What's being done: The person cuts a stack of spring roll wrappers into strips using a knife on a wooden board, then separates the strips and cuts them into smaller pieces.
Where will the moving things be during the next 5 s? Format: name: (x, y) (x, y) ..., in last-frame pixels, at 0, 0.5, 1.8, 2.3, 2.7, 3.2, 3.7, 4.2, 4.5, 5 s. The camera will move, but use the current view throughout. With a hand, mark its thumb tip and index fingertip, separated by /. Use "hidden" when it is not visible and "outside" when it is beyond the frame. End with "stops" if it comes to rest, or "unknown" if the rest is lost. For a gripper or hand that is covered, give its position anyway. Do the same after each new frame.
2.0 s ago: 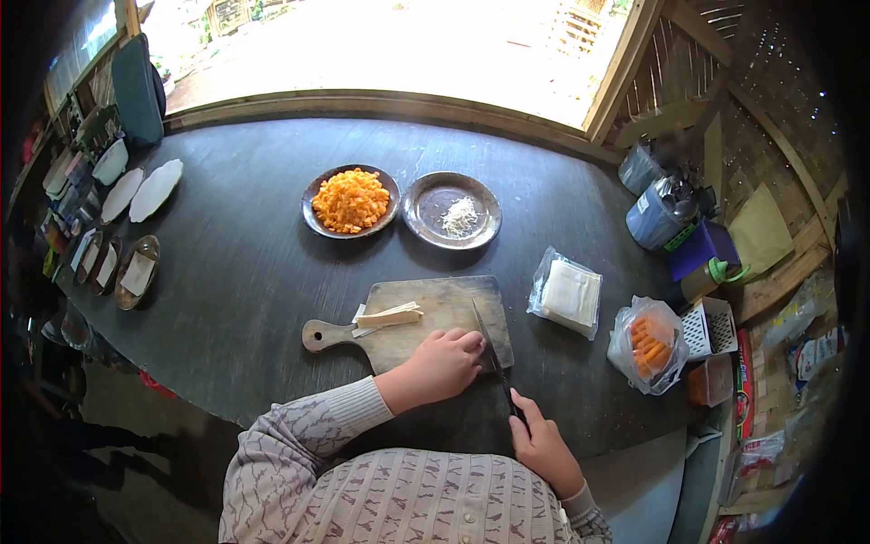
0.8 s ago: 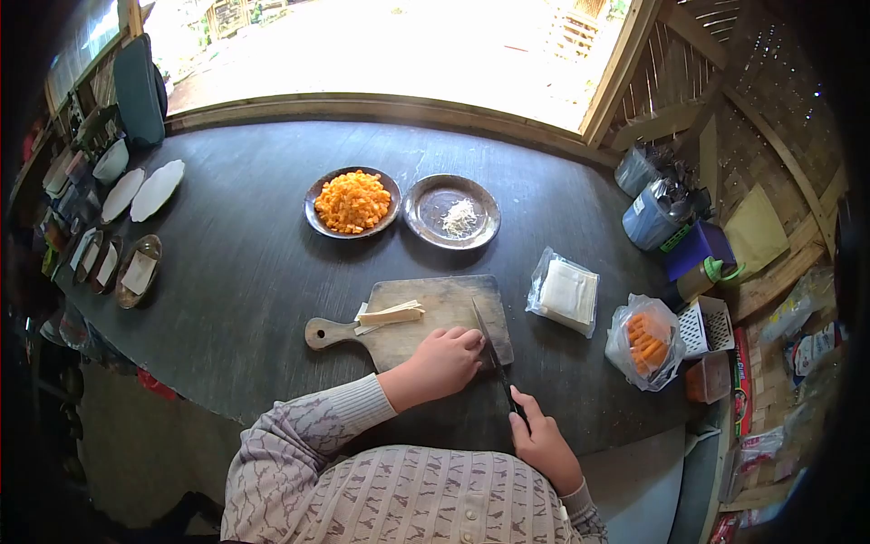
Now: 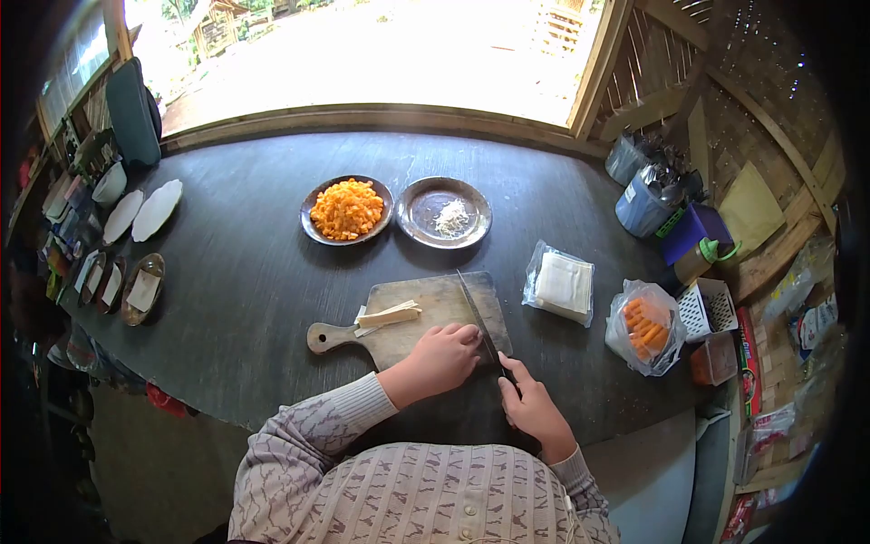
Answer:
right hand: (504, 378)/(501, 350) (502, 386)/(502, 356) (500, 382)/(494, 363) (505, 388)/(498, 370) (508, 384)/(499, 368) (501, 368)/(490, 352) (506, 381)/(498, 366) (503, 374)/(494, 360) (495, 371)/(492, 349) (504, 387)/(498, 372)

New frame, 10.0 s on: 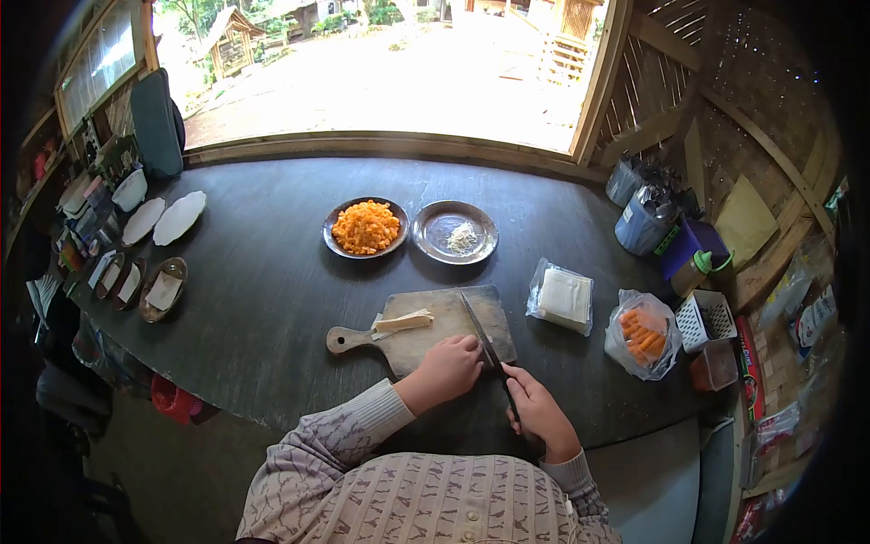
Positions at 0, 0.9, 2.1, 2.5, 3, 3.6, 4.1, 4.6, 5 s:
black-handled kitchen knife: (495, 358) (490, 358) (489, 357) (480, 342) (481, 351) (486, 358) (491, 363) (494, 370) (491, 360)
right hand: (509, 378)/(498, 366) (500, 379)/(492, 365) (503, 380)/(494, 367) (491, 366)/(489, 350) (493, 375)/(491, 357) (497, 383)/(494, 364) (503, 394)/(497, 377) (508, 401)/(501, 384) (506, 387)/(496, 375)

